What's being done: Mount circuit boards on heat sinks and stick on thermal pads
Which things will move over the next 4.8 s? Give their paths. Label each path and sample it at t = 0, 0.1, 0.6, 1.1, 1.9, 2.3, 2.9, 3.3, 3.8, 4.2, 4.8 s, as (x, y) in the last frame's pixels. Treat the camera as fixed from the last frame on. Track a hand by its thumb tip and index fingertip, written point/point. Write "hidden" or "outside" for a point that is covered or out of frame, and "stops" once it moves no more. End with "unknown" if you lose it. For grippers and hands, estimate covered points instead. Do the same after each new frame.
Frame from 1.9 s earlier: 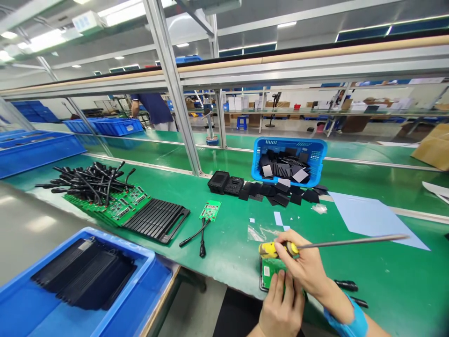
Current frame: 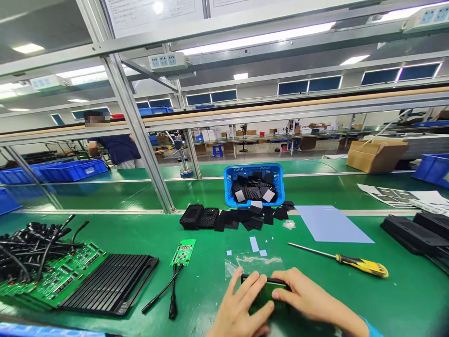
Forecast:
green circuit board in black housing: (264, 292) (259, 275) (260, 278) (257, 289) (246, 292) (234, 282) (244, 287) (248, 288) (251, 289) (251, 291) (220, 286)
small square blue thermal pad: (263, 253) (263, 253) (263, 253) (263, 253) (263, 253) (263, 253) (262, 253) (263, 258) (257, 275) (256, 275) (218, 271)
left hand: (269, 323)/(276, 297) (252, 315)/(258, 290) (251, 295)/(255, 279) (243, 286)/(250, 277) (246, 295)/(248, 285) (237, 288)/(238, 280) (246, 290)/(248, 283) (250, 288)/(250, 281) (253, 287)/(249, 276) (251, 291)/(247, 277) (223, 296)/(223, 280)
right hand: (273, 293)/(272, 298) (273, 283)/(268, 288) (268, 281)/(259, 280) (262, 295)/(254, 292) (253, 294)/(255, 306) (268, 253)/(264, 255) (266, 253)/(265, 258) (264, 254)/(266, 262) (258, 270)/(259, 279) (258, 271)/(260, 269) (265, 254)/(261, 256)

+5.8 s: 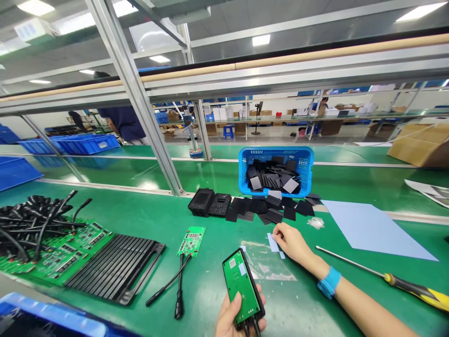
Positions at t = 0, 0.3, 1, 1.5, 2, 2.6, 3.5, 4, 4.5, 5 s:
green circuit board in black housing: (243, 286) (253, 287) (263, 289) (263, 289) (263, 289) (264, 288) (260, 286) (259, 287) stops
small square blue thermal pad: (242, 269) (258, 271) (271, 275) (272, 275) (271, 275) (272, 275) (268, 272) (267, 272) (262, 274) (261, 272)
long blue thermal pad: (273, 242) (277, 239) (282, 305) (280, 303) (279, 300) (279, 298) (277, 294) (275, 296) (269, 299) (269, 295)
left hand: (245, 293)/(246, 284) (257, 292)/(257, 283) (271, 307)/(259, 274) (272, 307)/(260, 277) (270, 307)/(259, 276) (270, 305)/(257, 276) (268, 302)/(250, 275) (267, 301)/(249, 276) (261, 302)/(245, 274) (261, 301)/(244, 276)
right hand: (276, 235)/(275, 238) (278, 231)/(280, 236) (277, 293)/(283, 299) (276, 289)/(280, 292) (277, 288)/(279, 290) (278, 280)/(281, 290) (279, 278)/(278, 286) (277, 272)/(279, 281) (296, 240)/(293, 246) (282, 253)/(282, 260)

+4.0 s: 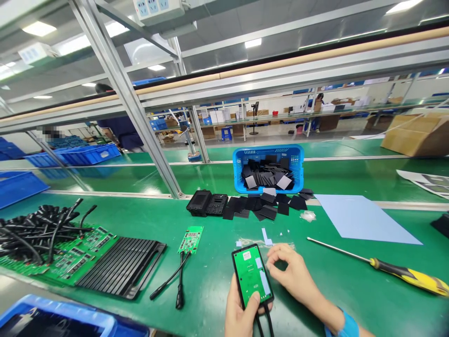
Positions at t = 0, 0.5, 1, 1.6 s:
long blue thermal pad: (265, 283) (261, 287) (262, 284) (271, 290)
small square blue thermal pad: (275, 247) (275, 247) (275, 248) (257, 281)
right hand: (269, 262)/(270, 270) (288, 233)/(285, 239) (275, 246)/(276, 253) (258, 273)/(260, 282)

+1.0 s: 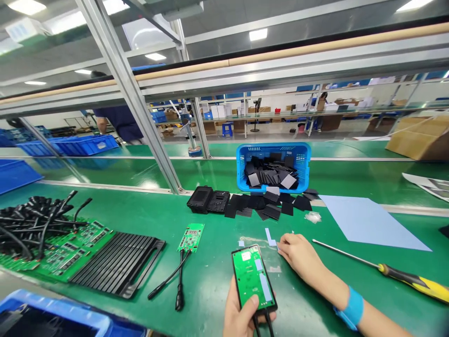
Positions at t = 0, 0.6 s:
long blue thermal pad: (265, 286) (276, 294)
small square blue thermal pad: (279, 249) (262, 284)
left hand: (258, 292)/(242, 270) (270, 295)/(253, 266)
right hand: (278, 247)/(279, 254) (263, 276)/(264, 285)

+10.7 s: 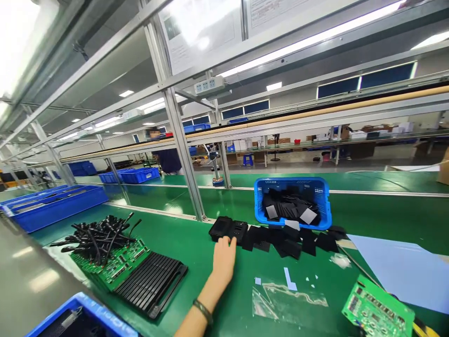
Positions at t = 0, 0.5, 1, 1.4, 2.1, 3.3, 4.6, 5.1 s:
black housing shell: (226, 242) (239, 263) outside outside outside outside outside outside
left hand: (236, 251)/(239, 243) (242, 276)/(251, 269) outside outside outside outside outside outside

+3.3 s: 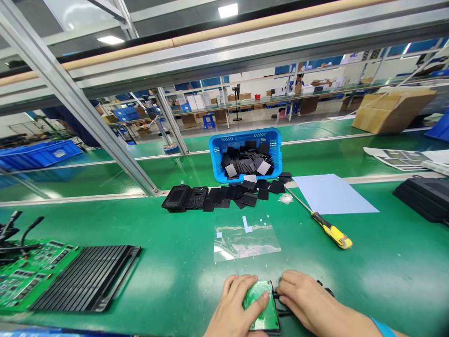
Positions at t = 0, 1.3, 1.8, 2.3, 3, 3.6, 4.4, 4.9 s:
yellow and black screwdriver: (317, 217) (317, 217) (317, 217) (318, 210) (257, 278) (259, 289) (272, 282) (277, 300)
green circuit board with two cables: (260, 306) (259, 303) (250, 304) (249, 307) (246, 303) (244, 306) (242, 309) (251, 311)
black housing shell: (265, 311) (264, 304) (251, 307) (250, 309) (245, 305) (243, 309) (241, 312) (251, 315)
left hand: outside/(267, 294) (267, 302)/(262, 285) (271, 325)/(268, 303) (267, 321)/(269, 304) (268, 318)/(273, 304) (270, 323)/(272, 306) (266, 324)/(269, 304) outside/(256, 285)
right hand: (284, 292)/(284, 303) (283, 301)/(279, 311) (321, 298)/(319, 303) (317, 223)/(317, 228) (239, 276)/(247, 283) (229, 288)/(230, 291) (243, 288)/(248, 291) (256, 307)/(264, 318)

